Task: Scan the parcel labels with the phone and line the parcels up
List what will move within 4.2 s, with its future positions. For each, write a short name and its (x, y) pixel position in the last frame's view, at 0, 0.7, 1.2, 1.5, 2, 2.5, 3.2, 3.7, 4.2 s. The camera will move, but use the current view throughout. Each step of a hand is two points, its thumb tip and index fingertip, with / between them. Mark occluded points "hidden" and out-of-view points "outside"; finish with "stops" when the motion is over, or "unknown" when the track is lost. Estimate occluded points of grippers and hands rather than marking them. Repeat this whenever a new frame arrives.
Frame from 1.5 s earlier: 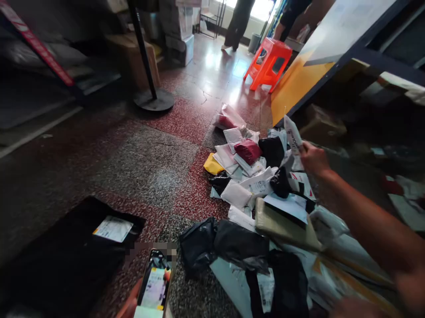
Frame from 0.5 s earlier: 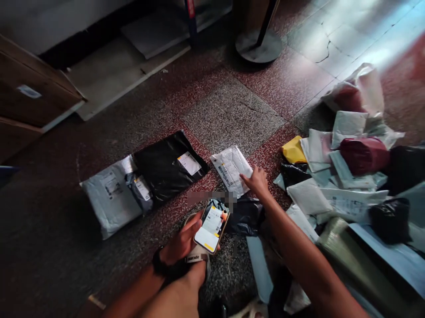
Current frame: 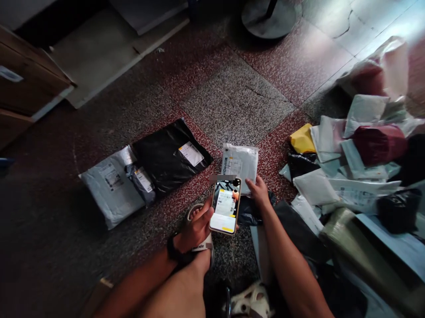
smartphone: (225, 205) (221, 201) (216, 200) (217, 195) (232, 198) (233, 198) (220, 199) (212, 194) (217, 195)
small white plastic mailer with bold print: (240, 166) (243, 167) (244, 167) (244, 168) (243, 163) (243, 163) (244, 167) (244, 167) (194, 147)
left hand: (212, 208)/(226, 196) (226, 218)/(223, 194) (203, 202)/(213, 187) (209, 200)/(218, 185) (221, 197)/(231, 188) (222, 198)/(232, 190) (223, 227)/(221, 195) (220, 205)/(214, 184) (210, 200)/(215, 188)
right hand: (246, 179)/(248, 179) (248, 181)/(252, 180) (248, 181)/(251, 180) (248, 181)/(251, 180) (249, 180)/(250, 179) (249, 180)/(250, 178) (248, 181)/(250, 179) (248, 181)/(250, 180) (207, 146)/(207, 143)

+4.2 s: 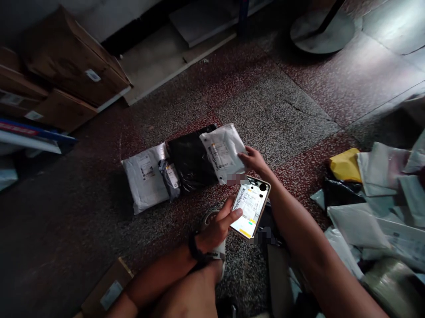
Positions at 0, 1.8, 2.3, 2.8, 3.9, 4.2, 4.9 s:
smartphone: (249, 207) (270, 204) (273, 204) (276, 205) (277, 209) (305, 220) (313, 227)
flat white padded envelope: hidden outside hidden hidden (307, 173) (331, 175) (331, 189)
left hand: (242, 210)/(246, 200) (270, 202)/(260, 185) unknown
right hand: (238, 154)/(237, 151) (411, 178)/(402, 179) unknown

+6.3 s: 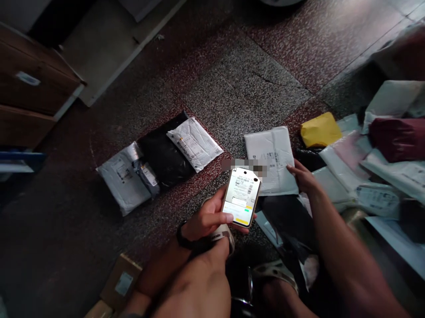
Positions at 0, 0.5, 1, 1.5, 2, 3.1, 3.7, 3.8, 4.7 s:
smartphone: (241, 197) (229, 192) (221, 189) (216, 185) (231, 191) (238, 200) (264, 194) (265, 193) (262, 193)
flat white padded envelope: (271, 161) (267, 160) (247, 138) (196, 132) (204, 131) stops
translucent pink parcel: (348, 159) (348, 159) (348, 159) (348, 159) (352, 154) (278, 154) (253, 156) (252, 156) (249, 157)
left hand: (236, 221)/(241, 186) (235, 206)/(229, 180) (219, 194)/(223, 177) (218, 194)/(215, 167) (220, 190)/(230, 179) (219, 199)/(239, 184) (250, 196)/(260, 182) (254, 195)/(262, 182) (250, 197)/(258, 184)
right hand: (286, 166)/(284, 159) (278, 165)/(281, 159) (262, 144)/(264, 136) (214, 139)/(212, 129) (320, 155)/(318, 147) (305, 157)/(302, 152) (269, 175)/(276, 169) unknown

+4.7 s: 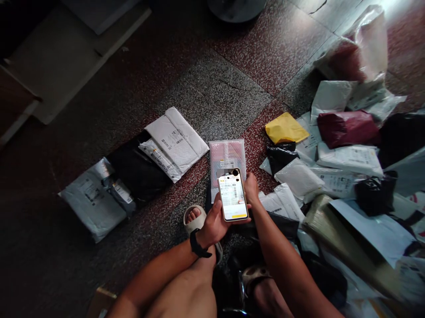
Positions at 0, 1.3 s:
smartphone: (232, 195) (197, 193)
translucent pink parcel: (227, 160) (241, 174)
left hand: (220, 200)/(230, 186) (199, 207)/(199, 182)
right hand: (239, 177)/(244, 176) (264, 176)/(275, 174)

